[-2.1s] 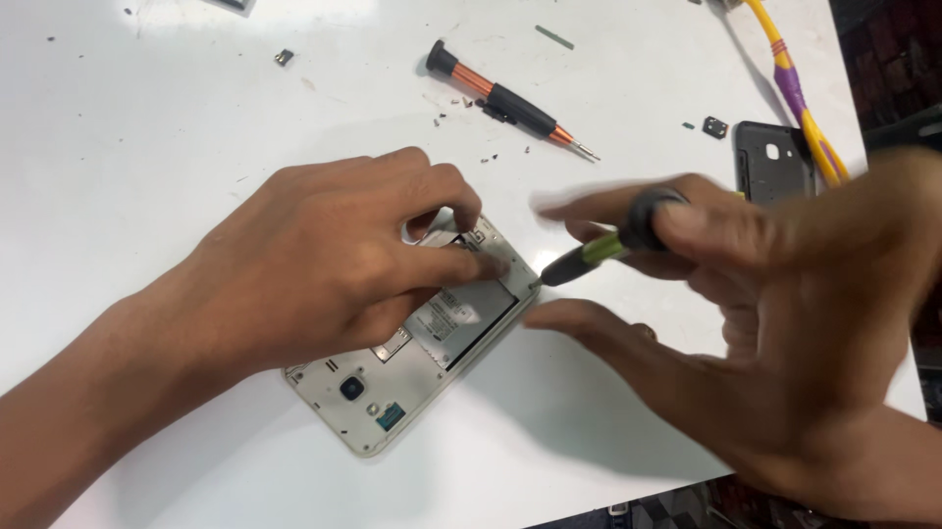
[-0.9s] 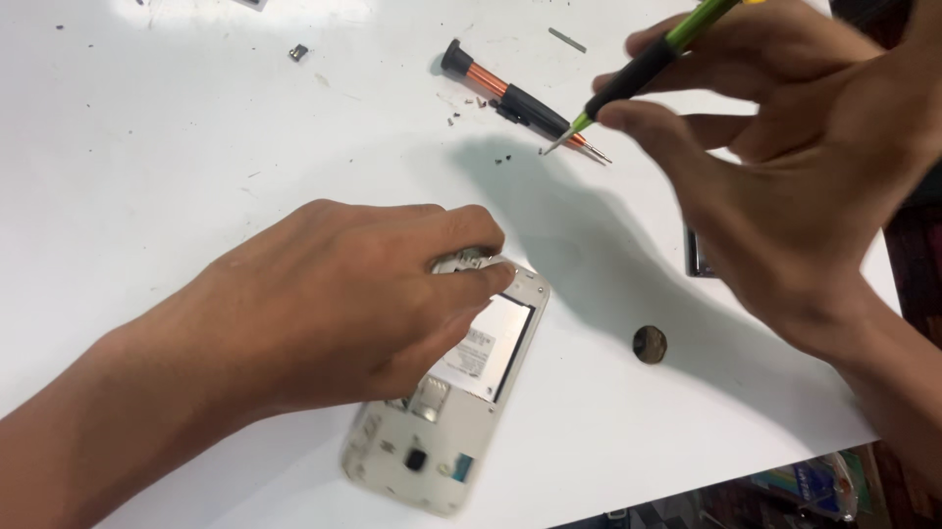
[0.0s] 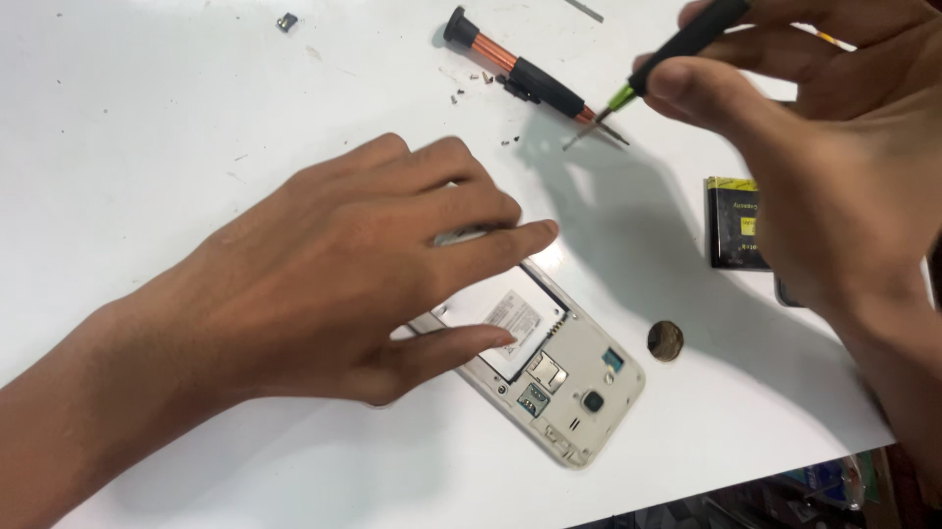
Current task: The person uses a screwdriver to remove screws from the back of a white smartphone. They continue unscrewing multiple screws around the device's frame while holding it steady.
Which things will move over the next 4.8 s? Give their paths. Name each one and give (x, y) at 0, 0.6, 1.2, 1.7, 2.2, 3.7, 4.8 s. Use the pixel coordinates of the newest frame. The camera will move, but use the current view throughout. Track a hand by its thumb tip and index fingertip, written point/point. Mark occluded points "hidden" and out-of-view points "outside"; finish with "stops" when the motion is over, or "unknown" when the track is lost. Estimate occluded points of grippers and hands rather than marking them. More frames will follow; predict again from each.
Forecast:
white smartphone: (518, 341) (485, 357) (488, 360) (488, 359) (488, 356) (492, 328) (483, 346)
green and black screwdriver: (680, 44) (619, 211) (609, 219) (627, 228) (627, 224) (659, 212) (647, 256)
tiny screw: (565, 148) (548, 332) (553, 346) (573, 352) (572, 350) hidden (527, 357)
left hand: (505, 339)/(540, 235) (485, 301)/(496, 287) (473, 307)/(490, 290) (476, 305)/(488, 289) (479, 305)/(479, 289) (531, 403)/(561, 354) (490, 316)/(500, 314)
right hand: (694, 87)/(715, 42) (632, 235)/(675, 121) (624, 237)/(650, 137) (636, 244)/(662, 139) (632, 244)/(658, 131) (655, 238)/(717, 97) (612, 300)/(621, 231)

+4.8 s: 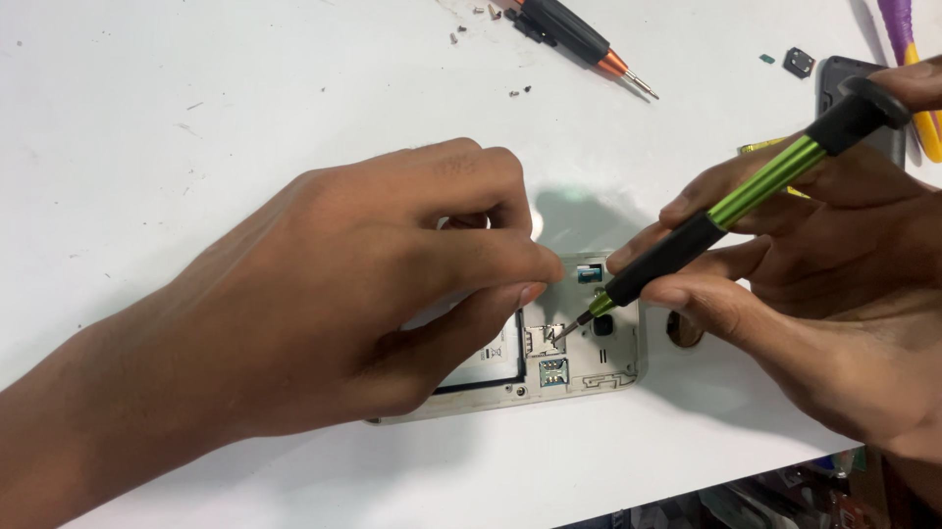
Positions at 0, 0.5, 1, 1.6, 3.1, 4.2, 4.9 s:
white smartphone: (508, 338) (514, 336) (512, 332) (510, 322) (511, 322) (497, 320) (492, 355)
green and black screwdriver: (712, 226) (700, 198) (688, 186) (698, 176) (774, 325) (694, 345) (700, 351)
tiny screw: (552, 339) (595, 351) (595, 332) hidden (585, 329) (575, 327) (575, 347)
left hand: (518, 302)/(530, 298) (530, 301)/(539, 286) (534, 302)/(538, 286) (551, 411)/(584, 338) (536, 428)/(538, 362) (533, 412)/(538, 372) (471, 351)/(545, 329)
right hand: (659, 277)/(682, 193) (692, 234)/(789, 54) (687, 215)/(758, 53) (687, 217)/(786, 39) (706, 355)/(746, 263) (608, 380)/(616, 289) (666, 449)/(691, 358)

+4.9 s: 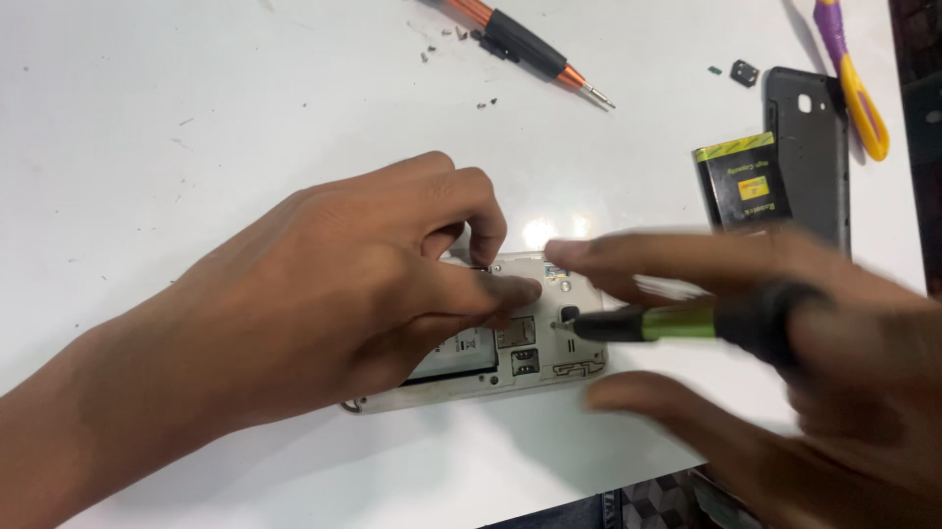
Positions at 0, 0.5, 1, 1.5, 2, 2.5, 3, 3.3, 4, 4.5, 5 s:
green and black screwdriver: (670, 322) (714, 352) (716, 340) (702, 378) (705, 400) (678, 344) (684, 370) (700, 328) (702, 277) outside outside
left hand: (456, 331)/(523, 307) (457, 334)/(528, 302) (468, 324)/(531, 293) (494, 333)/(529, 303) (465, 330)/(520, 296) (488, 341)/(505, 316) (496, 333)/(503, 307) (489, 319)/(501, 298) (490, 320)/(499, 303) (503, 332)/(510, 305) (497, 341)/(501, 308)
right hand: (643, 416)/(661, 328) (578, 344)/(641, 253) (658, 414)/(671, 350) (596, 392)/(637, 324) (672, 440)/(630, 350) (731, 333)/(675, 322) (651, 351)/(676, 293) (671, 377)/(668, 331) (767, 288)/(696, 309) (632, 88)/(659, 18) (630, 40)/outside

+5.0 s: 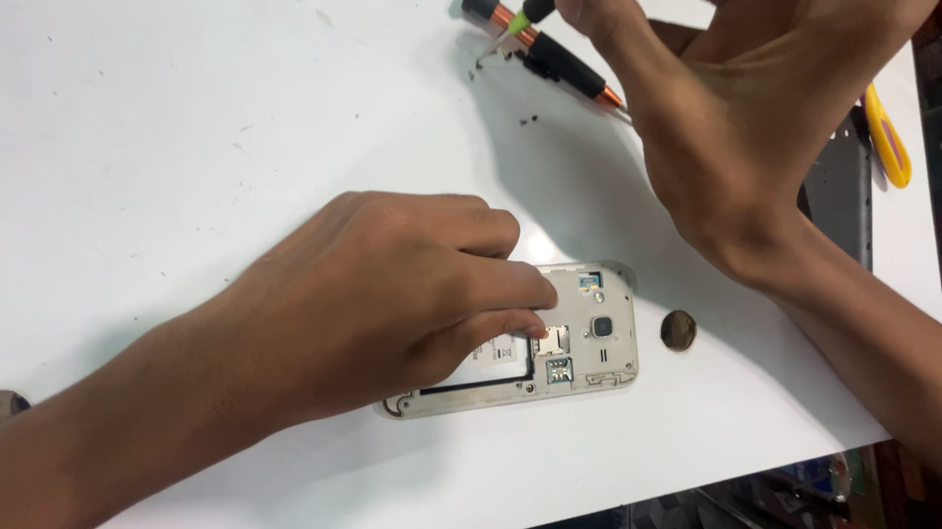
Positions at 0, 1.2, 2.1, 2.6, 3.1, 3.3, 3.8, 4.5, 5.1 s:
white smartphone: (506, 341) (470, 394) (449, 387) (449, 375) (451, 379) (450, 377) (461, 354) (472, 348) (483, 345)
green and black screwdriver: (536, 10) (543, 331) (535, 318) (565, 367) (470, 512) outside outside (412, 509) (380, 486)
tiny screw: (478, 66) (393, 486) (366, 464) (363, 449) (348, 457) (341, 460) hidden hidden hidden
left hand: (528, 341)/(529, 312) (447, 188)/(469, 178) (478, 270)/(453, 248) (481, 272)/(458, 259) (471, 264)/(457, 262) (484, 287)/(462, 266) (500, 339)/(487, 305) (514, 333)/(492, 293) (493, 337)/(488, 298)
right hand: (647, 77)/(669, 19) (567, 354)/(619, 219) (552, 352)/(607, 216) (520, 380)/(522, 317) (423, 527)/(373, 447) outside/(384, 456) outside/(424, 486) outside/(457, 481) (308, 527)/(289, 377)

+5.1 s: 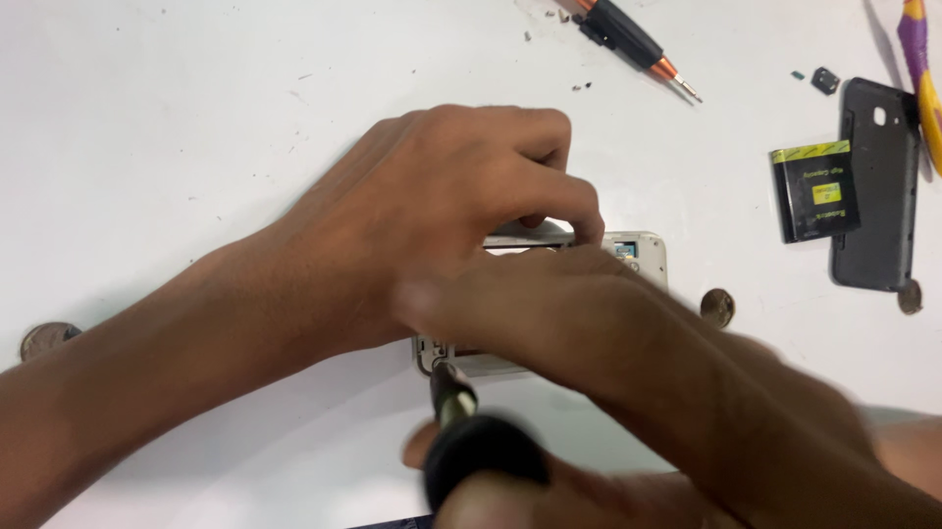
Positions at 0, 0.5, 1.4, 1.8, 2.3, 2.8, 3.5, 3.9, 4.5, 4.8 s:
green and black screwdriver: (462, 416) (407, 473) (422, 487) (471, 427) (425, 487) (798, 121) outside outside (828, 231) (828, 259)
tiny screw: (575, 88) (575, 88) (575, 88) (575, 88) (575, 88) (575, 88) (575, 88) (596, 68) (665, 319) (659, 340)
left hand: (550, 292)/(546, 253) (581, 291)/(561, 252) (581, 284)/(565, 252) (578, 285)/(562, 255) (577, 285)/(556, 258) (560, 269)/(563, 247) (588, 277)/(577, 252) (587, 282)/(577, 252) (573, 279)/(556, 256) (575, 274)/(562, 252)
right hand: (393, 448)/(371, 302) (459, 528)/(438, 475) (413, 498)/(447, 453) (504, 429)/(504, 392) (411, 421)/(397, 385) (777, 169)/(774, 125) outside outside (843, 242)/outside (825, 273)/outside

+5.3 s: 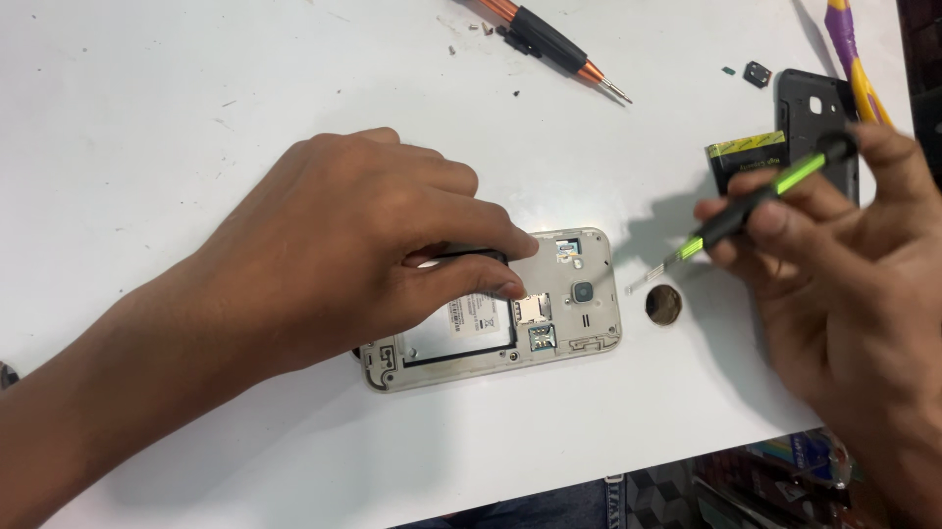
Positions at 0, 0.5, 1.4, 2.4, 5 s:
green and black screwdriver: (743, 210) (734, 201) (731, 164) (734, 247) outside
tiny screw: (629, 291) (617, 281) (605, 237) (613, 338) (602, 328)
right hand: (755, 204)/(822, 119) (746, 198)/(816, 111) (751, 164)/(847, 71) (735, 254)/(810, 156) outside

